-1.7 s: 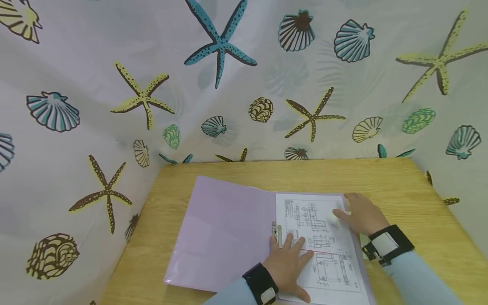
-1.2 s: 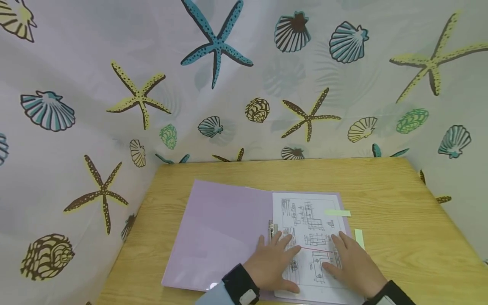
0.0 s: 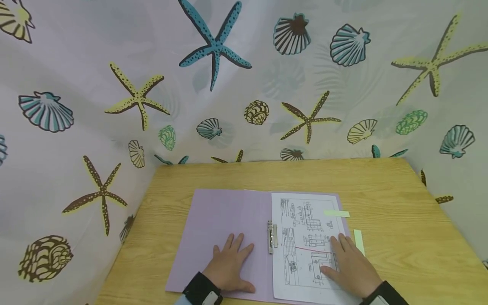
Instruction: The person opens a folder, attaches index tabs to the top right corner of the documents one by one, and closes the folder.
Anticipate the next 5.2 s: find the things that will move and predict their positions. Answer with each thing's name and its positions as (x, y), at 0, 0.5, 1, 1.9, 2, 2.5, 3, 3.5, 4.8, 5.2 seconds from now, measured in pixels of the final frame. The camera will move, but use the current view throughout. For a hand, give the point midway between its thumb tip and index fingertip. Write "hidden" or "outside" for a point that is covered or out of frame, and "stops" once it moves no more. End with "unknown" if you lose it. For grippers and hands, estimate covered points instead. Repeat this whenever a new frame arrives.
white technical drawing sheet: (313, 247) (313, 247) (307, 255) (310, 251) (310, 250) (290, 251) (255, 240) (248, 245) stops
right hand: (323, 249) (317, 259) (314, 259) (338, 241) (341, 237) (309, 241) (267, 250) (252, 264) (331, 237) (356, 249)

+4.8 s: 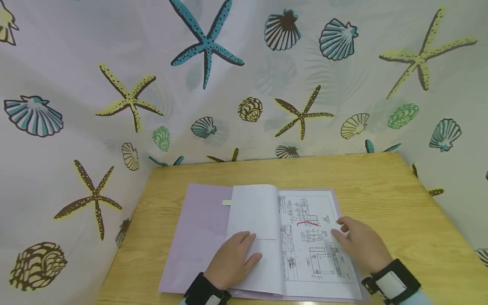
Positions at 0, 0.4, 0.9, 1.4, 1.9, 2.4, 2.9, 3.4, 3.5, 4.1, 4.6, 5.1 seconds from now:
pale green index tab pad: hidden (355, 235) (355, 233) (353, 224) (328, 224) (296, 241) (285, 233) (284, 234) (284, 234) (287, 237) (285, 241) (287, 244)
left hand: (259, 240) (261, 239) (260, 240) (260, 239) (276, 238) (293, 235) (285, 231) (285, 232) (285, 232) (288, 234) (287, 235) (290, 238)
right hand: (329, 224) (353, 234) (354, 236) (348, 215) (320, 213) (293, 225) (292, 218) (292, 222) (292, 223) (296, 225) (293, 226) (295, 235)

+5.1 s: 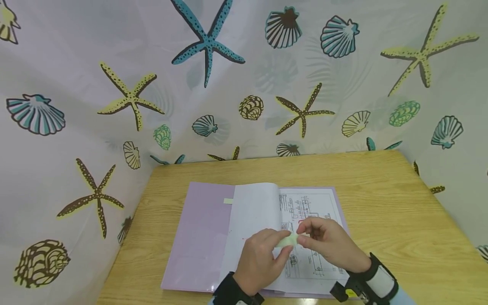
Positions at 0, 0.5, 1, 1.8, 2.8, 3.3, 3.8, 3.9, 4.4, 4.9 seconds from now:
pale green index tab pad: (289, 241) (291, 240) (291, 239) (291, 234) (323, 221) (359, 221) (359, 234) (359, 234) (354, 237) (356, 242)
single pale green index tab: hidden hidden (288, 233) (283, 228) (277, 238) (259, 250) (262, 245) stops
left hand: (291, 235) (292, 235) (288, 229) (277, 230) (272, 236) (267, 242) (265, 238) (265, 238) (267, 237) (271, 240)
right hand: (297, 232) (297, 230) (295, 233) (290, 229) (323, 216) (355, 217) (352, 229) (351, 229) (348, 232) (341, 218)

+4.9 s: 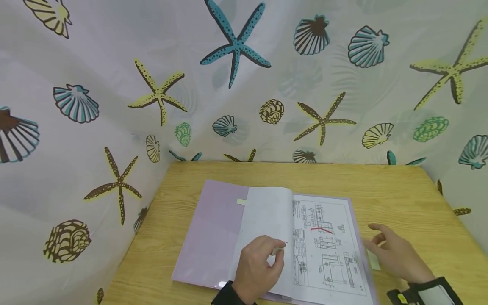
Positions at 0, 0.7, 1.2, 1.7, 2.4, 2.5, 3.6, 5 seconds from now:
single pale green index tab: (276, 251) (291, 256) (301, 260) (305, 263) (343, 222) (346, 218) (343, 216) hidden
left hand: (284, 244) (296, 262) (299, 256) (302, 257) (312, 272) (312, 279) (310, 285) (310, 284)
right hand: (357, 230) (297, 264) (300, 263) (309, 256) (340, 217) (344, 213) (337, 212) (336, 214)

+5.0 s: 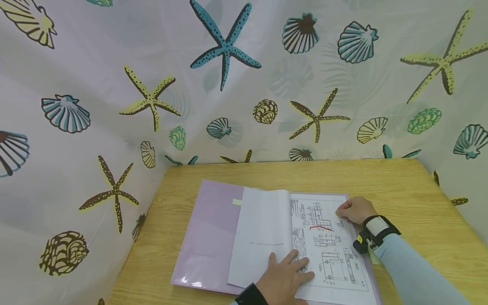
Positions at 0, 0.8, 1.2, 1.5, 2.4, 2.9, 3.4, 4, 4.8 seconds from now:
right hand: (335, 210) (334, 210) (335, 211) (335, 211) (324, 220) (325, 219) (325, 219) (326, 218) (333, 218)

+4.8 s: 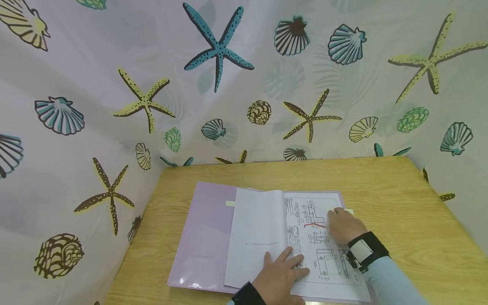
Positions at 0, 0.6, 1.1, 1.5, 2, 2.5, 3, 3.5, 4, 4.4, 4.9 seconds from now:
right hand: (326, 215) (324, 212) (326, 214) (322, 217) (330, 246) (329, 253) (329, 252) (327, 251) (324, 254) (324, 253) (346, 237)

